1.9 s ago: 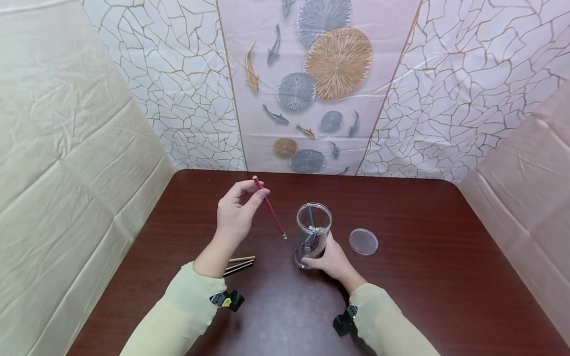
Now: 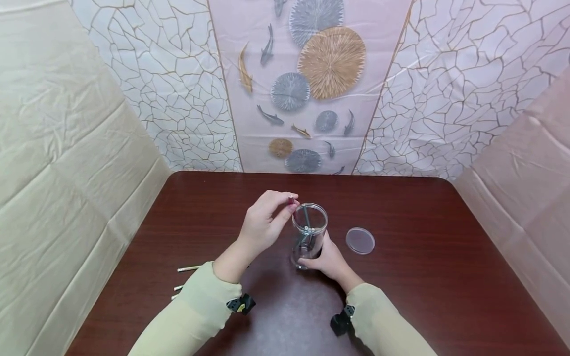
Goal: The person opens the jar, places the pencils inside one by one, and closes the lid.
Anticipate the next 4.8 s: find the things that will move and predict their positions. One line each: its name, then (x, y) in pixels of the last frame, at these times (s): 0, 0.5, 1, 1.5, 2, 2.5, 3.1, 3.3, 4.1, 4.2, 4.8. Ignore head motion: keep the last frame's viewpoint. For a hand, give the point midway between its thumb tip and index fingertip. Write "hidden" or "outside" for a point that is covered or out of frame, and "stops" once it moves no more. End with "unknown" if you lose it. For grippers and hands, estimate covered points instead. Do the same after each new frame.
red pencil: (179, 288) (179, 288) (179, 288) (179, 288) (179, 288) (179, 288) (179, 288) (179, 288) (179, 288) (179, 288) (223, 265)
left hand: (301, 202) (310, 211) (309, 217) (288, 222) (283, 227) (273, 235) (257, 248) (254, 253) (253, 260) stops

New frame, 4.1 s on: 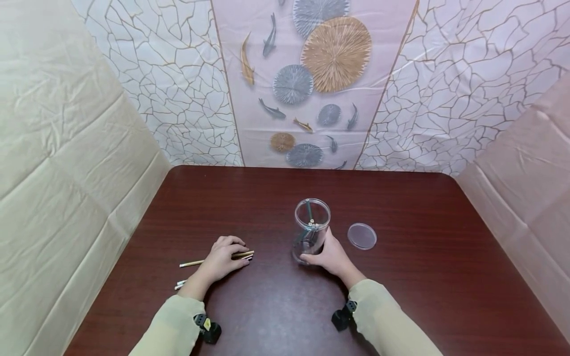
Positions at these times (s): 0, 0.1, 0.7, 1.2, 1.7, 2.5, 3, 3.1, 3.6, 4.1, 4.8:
red pencil: (182, 283) (182, 283) (218, 266) (215, 252) (230, 235) (255, 221) (269, 206) (270, 204) (281, 185) (301, 201) (311, 215)
left hand: (255, 256) (255, 256) (256, 253) (252, 235) (258, 213) (265, 193) (265, 179) (264, 176) (273, 163) (300, 175) (319, 192)

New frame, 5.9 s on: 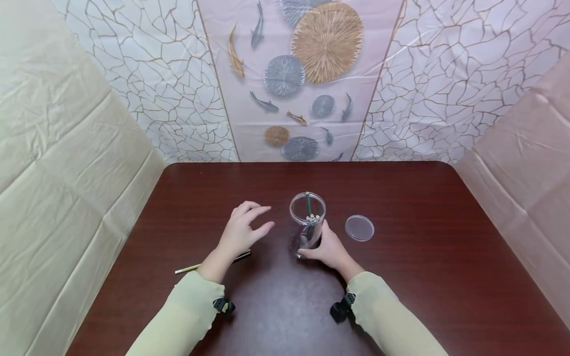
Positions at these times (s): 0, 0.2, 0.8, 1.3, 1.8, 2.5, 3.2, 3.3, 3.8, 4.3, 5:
yellow pencil: (213, 262) (213, 262) (213, 262) (213, 262) (209, 262) (212, 254) (219, 240) (221, 240) (228, 231) (244, 222) (245, 203)
left hand: (278, 216) (267, 228) (257, 239) (253, 248) (253, 253) (252, 236) (251, 216) (252, 215) (253, 205) (252, 197) (231, 174)

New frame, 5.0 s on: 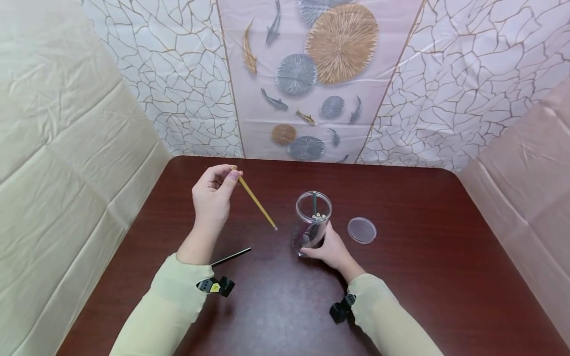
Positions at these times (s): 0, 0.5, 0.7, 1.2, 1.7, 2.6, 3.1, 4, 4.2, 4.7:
yellow pencil: (255, 200) (258, 194) (258, 188) (266, 184) (282, 189) (303, 203) (308, 210) (307, 226) stops
left hand: (243, 170) (237, 163) (235, 158) (238, 154) (256, 161) (289, 175) (306, 188) (314, 205) (313, 206) (307, 206)

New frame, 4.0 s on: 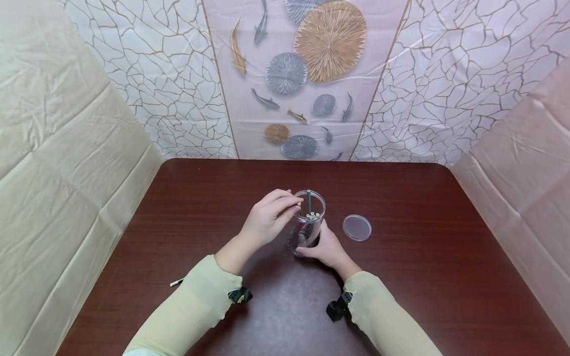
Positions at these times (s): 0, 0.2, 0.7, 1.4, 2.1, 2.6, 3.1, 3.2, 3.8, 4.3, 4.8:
black pencil: (179, 282) (179, 282) (179, 282) (179, 282) (179, 282) (179, 282) (179, 282) (179, 282) (179, 282) (191, 269) (197, 262)
left hand: (306, 204) (306, 205) (299, 205) (277, 209) (268, 221) (259, 229) (247, 240) (247, 241) (249, 250) (248, 246) (251, 233)

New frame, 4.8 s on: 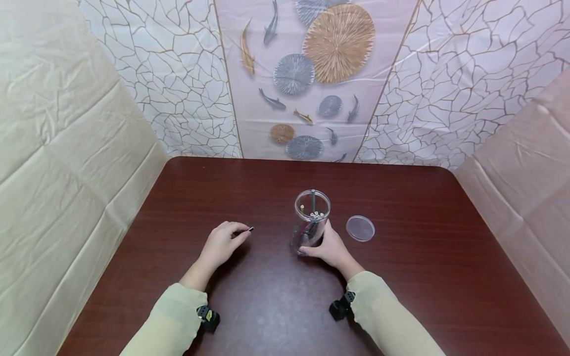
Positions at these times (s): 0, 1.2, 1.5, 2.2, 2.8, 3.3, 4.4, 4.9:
black pencil: (222, 252) (259, 221) (264, 219) (273, 207) (282, 193) (282, 183) (299, 180) (319, 184)
left hand: (256, 231) (261, 195) (262, 191) (264, 179) (266, 164) (262, 153) (268, 155) (284, 163)

